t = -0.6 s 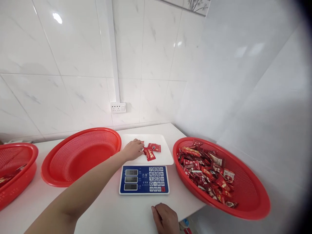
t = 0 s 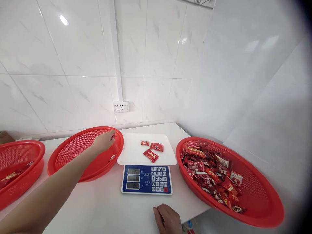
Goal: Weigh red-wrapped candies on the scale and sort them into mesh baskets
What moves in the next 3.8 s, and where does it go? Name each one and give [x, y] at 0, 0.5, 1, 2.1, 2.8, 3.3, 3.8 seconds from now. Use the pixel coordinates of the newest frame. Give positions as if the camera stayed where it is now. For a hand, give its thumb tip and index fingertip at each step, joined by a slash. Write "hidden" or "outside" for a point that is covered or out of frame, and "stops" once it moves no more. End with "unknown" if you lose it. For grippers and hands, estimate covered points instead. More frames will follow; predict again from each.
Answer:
small red candy: [145, 143] [147, 144] hidden hidden hidden hidden [83, 155]
red candy packet with gold lettering: [151, 155] [151, 155] [153, 156] hidden hidden hidden [78, 165]
red square candy packet: [157, 147] [157, 147] [157, 147] [154, 142] [101, 145] stops
left hand: [113, 138]/[114, 136] [147, 146]/[148, 141] [147, 155]/[153, 152] [155, 145]/[151, 141] [110, 162]/[114, 154] unknown

